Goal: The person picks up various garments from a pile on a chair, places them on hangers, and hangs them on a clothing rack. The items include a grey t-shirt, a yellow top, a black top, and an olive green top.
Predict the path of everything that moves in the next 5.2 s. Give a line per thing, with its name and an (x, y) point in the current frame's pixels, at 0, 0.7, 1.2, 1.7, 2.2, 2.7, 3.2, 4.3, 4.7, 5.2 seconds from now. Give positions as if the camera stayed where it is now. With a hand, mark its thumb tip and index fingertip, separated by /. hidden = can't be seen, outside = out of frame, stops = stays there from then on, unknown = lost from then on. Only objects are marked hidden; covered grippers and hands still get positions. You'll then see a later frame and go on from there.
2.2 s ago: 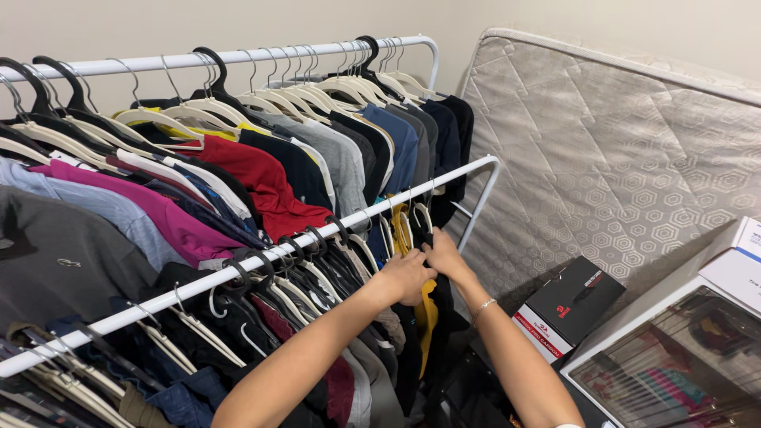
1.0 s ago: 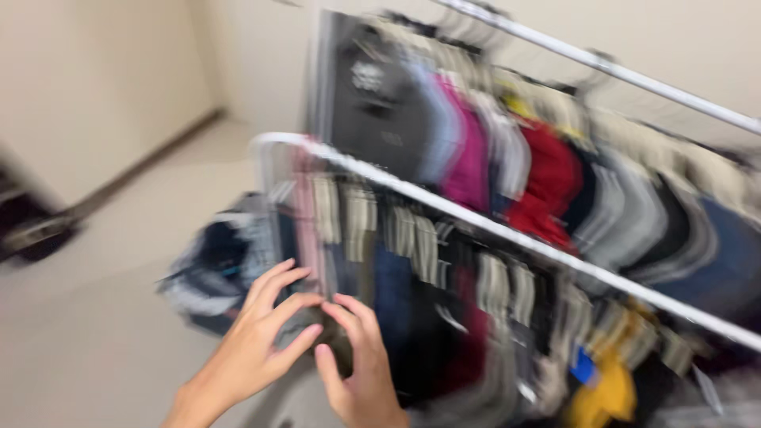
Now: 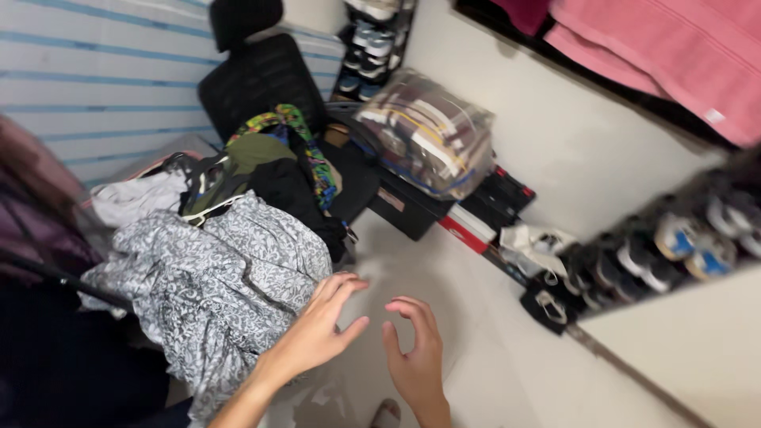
black shorts on dark grey hanger: (291, 200) (291, 200) (291, 200) (291, 200) (293, 173) (281, 108) (253, 79) (283, 379) outside outside
left hand: (365, 322)/(366, 283) (326, 228)/(308, 205) (292, 193)/(271, 176) (284, 189)/(261, 182) (277, 195)/(250, 191) (263, 199)/(236, 202) (254, 116)/(238, 117) (319, 336)/(282, 373) outside outside
right hand: (387, 323)/(391, 306) (325, 207)/(324, 201) (279, 173)/(273, 160) (266, 179)/(251, 165) (265, 150)/(255, 146) (284, 65)/(277, 55) (313, 58)/(300, 51) (324, 330)/(298, 329) outside outside

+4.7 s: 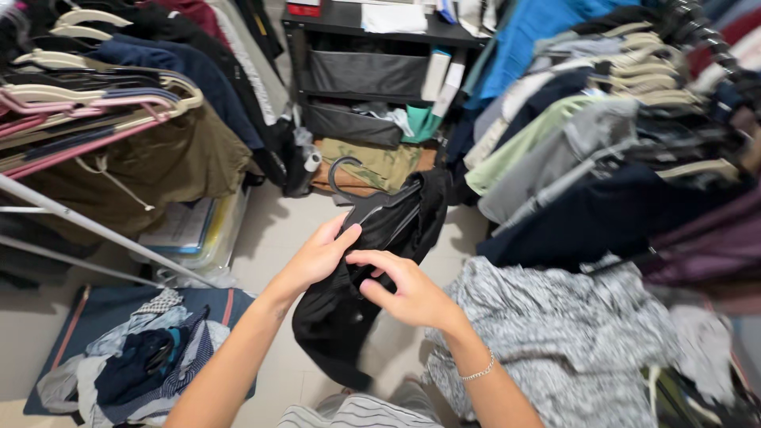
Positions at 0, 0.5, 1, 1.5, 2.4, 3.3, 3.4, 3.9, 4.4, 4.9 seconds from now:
black shorts on dark grey hanger: (369, 256) (323, 162) (329, 76) (312, 33) outside outside outside outside outside outside
left hand: (359, 227)/(373, 218) (315, 119)/(324, 112) (310, 27)/(315, 24) outside outside outside outside outside outside outside
right hand: (367, 284)/(354, 255) (380, 140)/(373, 140) (348, 49)/(340, 48) (308, 11)/outside outside outside outside outside outside outside

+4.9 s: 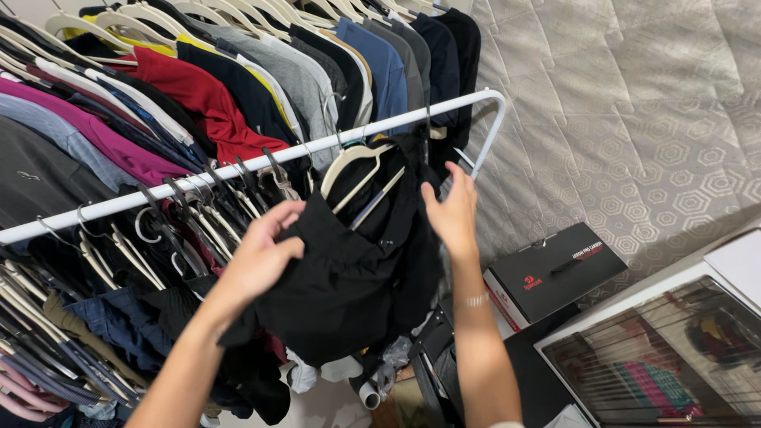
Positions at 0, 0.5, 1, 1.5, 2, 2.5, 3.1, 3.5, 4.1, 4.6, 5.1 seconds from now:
black drawstring shorts on cream hanger: (339, 273) (427, 307) (447, 385) outside outside hidden hidden hidden hidden hidden hidden
left hand: (304, 249)/(321, 215) (428, 374)/(433, 306) (383, 263)/(369, 201) (381, 346)/(391, 320) outside unknown
right hand: (423, 186)/(444, 164) (452, 281)/(445, 252) outside/(519, 395) outside outside unknown

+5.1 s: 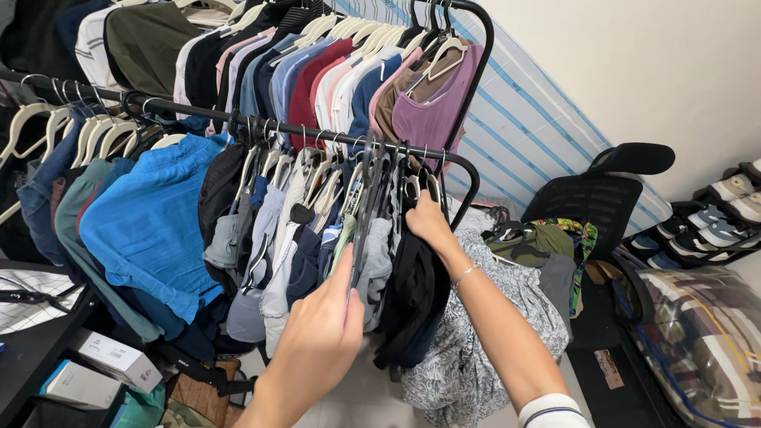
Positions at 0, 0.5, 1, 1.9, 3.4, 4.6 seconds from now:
black drawstring shorts on cream hanger: (410, 279) (425, 291) (446, 272) hidden hidden hidden
empty black plastic hanger: (363, 220) (379, 228) (566, 309) hidden hidden hidden
left hand: (358, 298)/(347, 248) (367, 310)/(363, 254) (497, 394)/(515, 334) outside unknown
right hand: (417, 210)/(422, 199) (414, 224)/(430, 196) (533, 339)/(544, 324) outside unknown

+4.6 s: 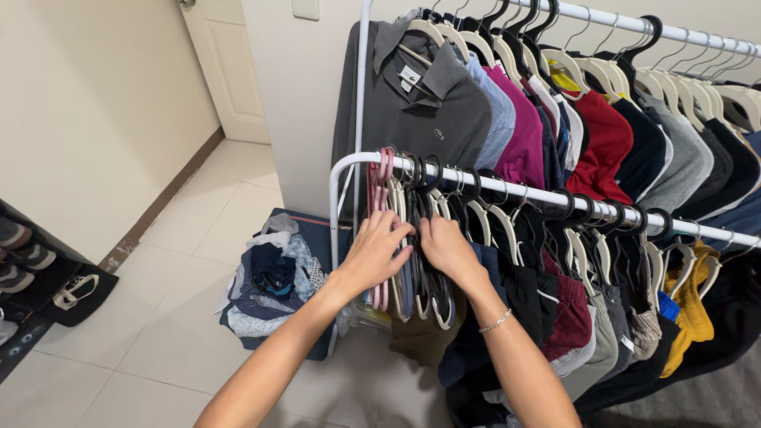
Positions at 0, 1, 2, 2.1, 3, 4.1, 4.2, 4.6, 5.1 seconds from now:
empty black plastic hanger: (428, 244) (426, 241) (428, 245) (428, 245) (424, 220) (417, 232) stops
olive shorts on cream hanger: (428, 327) (428, 327) (428, 327) (428, 327) (428, 327) (428, 327) (428, 327) (428, 327) (445, 318)
left hand: (409, 250)/(409, 231) (409, 246)/(418, 224) (428, 244)/(423, 227) (440, 248)/(437, 228) (449, 260)/(446, 251) (412, 264)/(413, 254) (396, 257)/(395, 247) (436, 265)/(437, 260) (475, 279)/(464, 275)
right hand: (422, 219)/(429, 231) (423, 225)/(427, 235) (456, 238)/(468, 228) (459, 245)/(476, 227) (466, 247)/(485, 248) (429, 261)/(442, 246) (433, 266)/(444, 254) (473, 281)/(485, 282) (479, 293)/(485, 298)

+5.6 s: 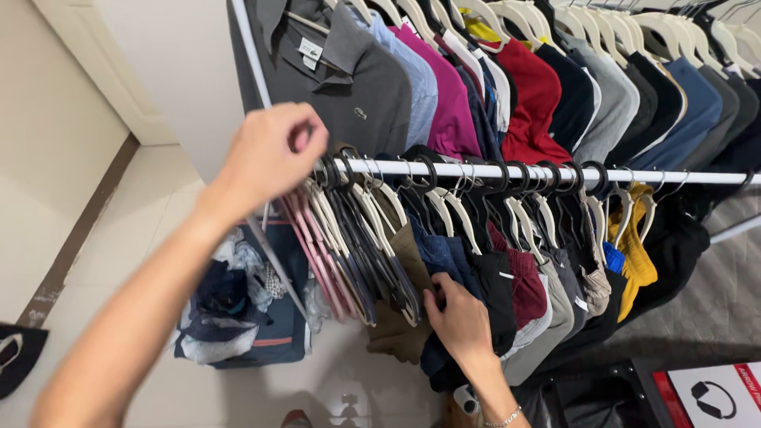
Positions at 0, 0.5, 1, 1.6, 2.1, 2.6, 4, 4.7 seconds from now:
olive shorts on cream hanger: (407, 291) (381, 214) (378, 214) (377, 212) (388, 225) (384, 221) hidden hidden
left hand: (324, 134)/(316, 135) (346, 157)/(343, 143) (352, 149)/(355, 144) (371, 164)/(375, 164) (367, 180)/(375, 174) (356, 171)/(366, 165) outside unknown
right hand: (427, 289)/(435, 282) (400, 230)/(413, 225) (411, 239)/(416, 234) (400, 237)/(408, 234) (410, 264)/(420, 271) (406, 274)/(431, 250) outside outside

